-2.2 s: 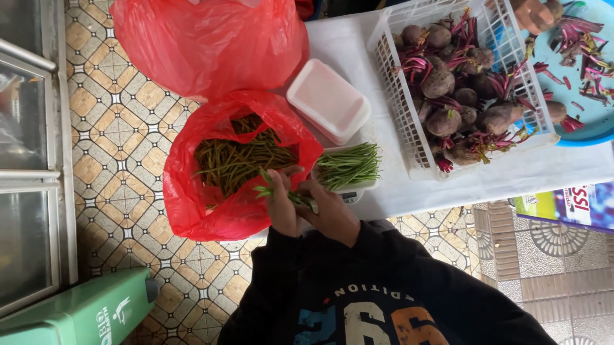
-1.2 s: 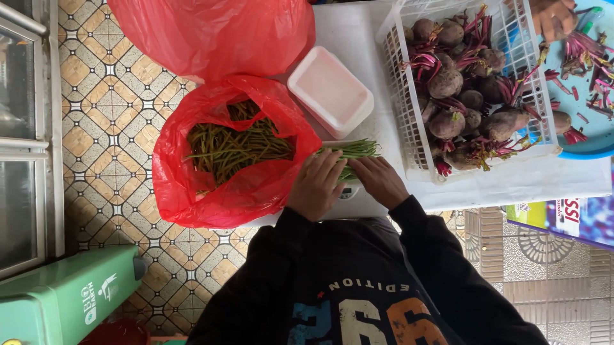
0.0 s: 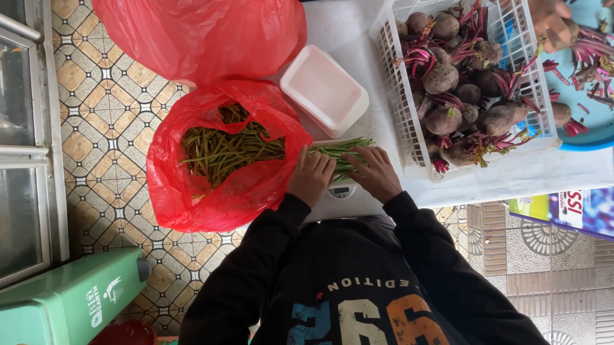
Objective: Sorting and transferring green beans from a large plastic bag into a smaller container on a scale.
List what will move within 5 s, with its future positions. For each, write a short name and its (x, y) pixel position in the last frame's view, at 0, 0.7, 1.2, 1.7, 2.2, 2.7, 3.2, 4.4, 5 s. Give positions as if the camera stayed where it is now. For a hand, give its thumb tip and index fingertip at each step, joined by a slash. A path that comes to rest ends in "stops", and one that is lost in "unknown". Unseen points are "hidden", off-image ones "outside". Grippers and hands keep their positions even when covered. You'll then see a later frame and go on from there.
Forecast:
single green bean: hidden hidden hidden hidden hidden hidden hidden (297, 176) (362, 155)
left hand: (338, 172)/(334, 160) (338, 175)/(333, 166) (326, 173)/(322, 162) (315, 165)/(310, 155) (291, 161)/(290, 157) (250, 132)/(249, 122) (254, 127)/(246, 115) (288, 163)/(286, 164) (272, 164)/(279, 167)
right hand: (347, 173)/(343, 155) (349, 173)/(350, 169) (351, 171)/(351, 172) (348, 167)/(349, 163) (349, 156)/(348, 152) (394, 185)/(392, 182) (403, 215)/(402, 212) (307, 191)/(305, 177) (375, 157)/(371, 154)

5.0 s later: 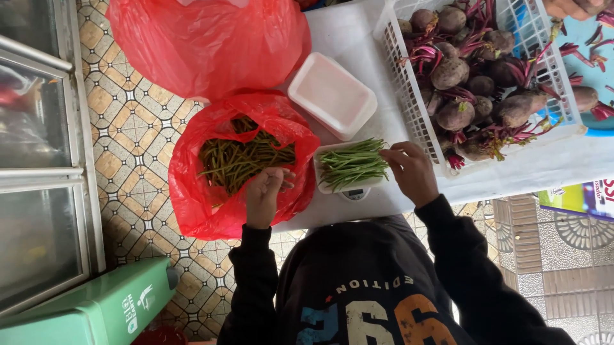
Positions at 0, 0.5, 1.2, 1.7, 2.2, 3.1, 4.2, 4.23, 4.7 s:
left hand: (282, 170)/(290, 173) (312, 197)/(316, 195) (314, 228)/(316, 234) (323, 232)/(324, 232) (317, 193)/(313, 192) (316, 182)/(313, 179) (316, 179)/(308, 176) (316, 179)/(309, 176) (316, 180)/(312, 179)
right hand: (385, 156)/(381, 153) (361, 161)/(362, 164) (388, 175)/(389, 167) (408, 202)/(405, 198) (394, 165)/(387, 161) (400, 159)/(391, 155) (395, 173)/(387, 170) stops

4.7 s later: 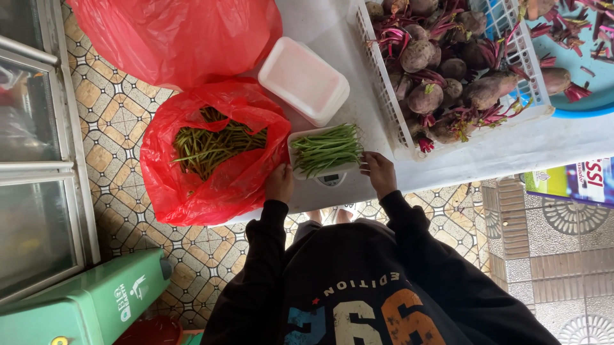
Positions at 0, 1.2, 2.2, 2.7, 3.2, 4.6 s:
white foam tray of green beans: (324, 150) (324, 150) (324, 156) (355, 180) (423, 186) (457, 163)
left hand: (290, 164)/(289, 165) (291, 166)/(286, 162) (292, 171)/(288, 168) (321, 192)/(319, 187) (391, 196)/(384, 191) (397, 199)/(395, 198)
right hand: (368, 155)/(363, 153) (363, 155)/(360, 153) (362, 158)/(359, 156) (390, 186)/(391, 182) (462, 193)/(462, 189) (515, 179)/(513, 178)

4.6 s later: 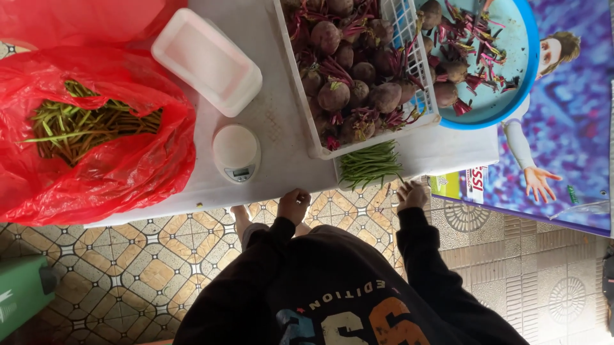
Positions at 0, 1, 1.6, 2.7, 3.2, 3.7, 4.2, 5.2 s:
white foam tray of green beans: (367, 164) (368, 166) (367, 165) (357, 132) (348, 121) stops
empty white foam tray: (205, 60) (205, 60) (205, 60) (205, 60) (205, 60) (205, 60) (203, 58) (242, 159)
left hand: (310, 196)/(309, 196) (243, 213)/(241, 220) (227, 219)/(226, 223) unknown
right hand: (413, 181)/(412, 181) (366, 182)/(372, 185) (365, 184)/(372, 187) (365, 151)/(369, 154) (357, 153)/(358, 153) (285, 123)/(286, 119) (252, 67)/(258, 63) (269, 131)/(276, 124)

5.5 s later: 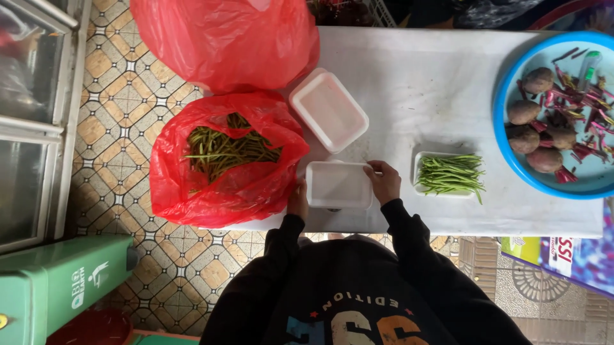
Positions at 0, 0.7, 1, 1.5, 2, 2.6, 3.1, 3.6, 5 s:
empty white foam tray: (339, 185) (346, 179) (347, 179) (347, 178) (346, 180) (346, 179) (324, 204) (312, 212) (316, 210)
left hand: (306, 179)/(308, 179) (315, 180)/(312, 181) (314, 180)/(313, 182) (307, 175)/(304, 177) (313, 181)/(311, 180) (312, 181)/(310, 181) (290, 205)/(288, 204) (293, 208)/(291, 206) (284, 210)/(283, 209)
right hand: (366, 166)/(371, 163) (377, 159)/(382, 156) (377, 168)/(380, 163) (397, 171)/(375, 173) (379, 175)/(378, 174) (377, 174)/(377, 172) (360, 168)/(361, 163) (255, 158)/(250, 156) (318, 172)/(315, 164)

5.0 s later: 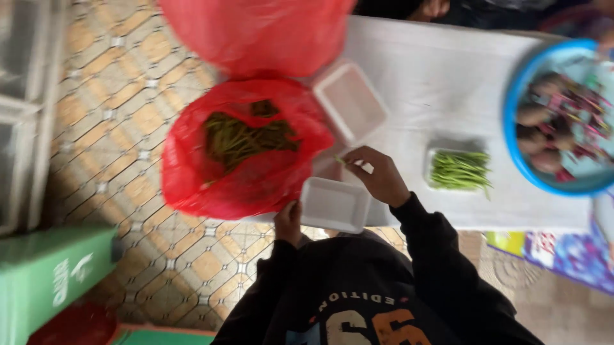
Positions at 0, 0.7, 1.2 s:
empty white foam tray: (334, 204) (341, 204) (348, 191)
single green bean: (342, 161) (462, 169) hidden
left hand: (300, 204)/(298, 202) (311, 200)/(307, 199) (315, 195)/(315, 194)
right hand: (347, 167)/(343, 158) (470, 172)/(468, 170) (402, 188)/(401, 181)

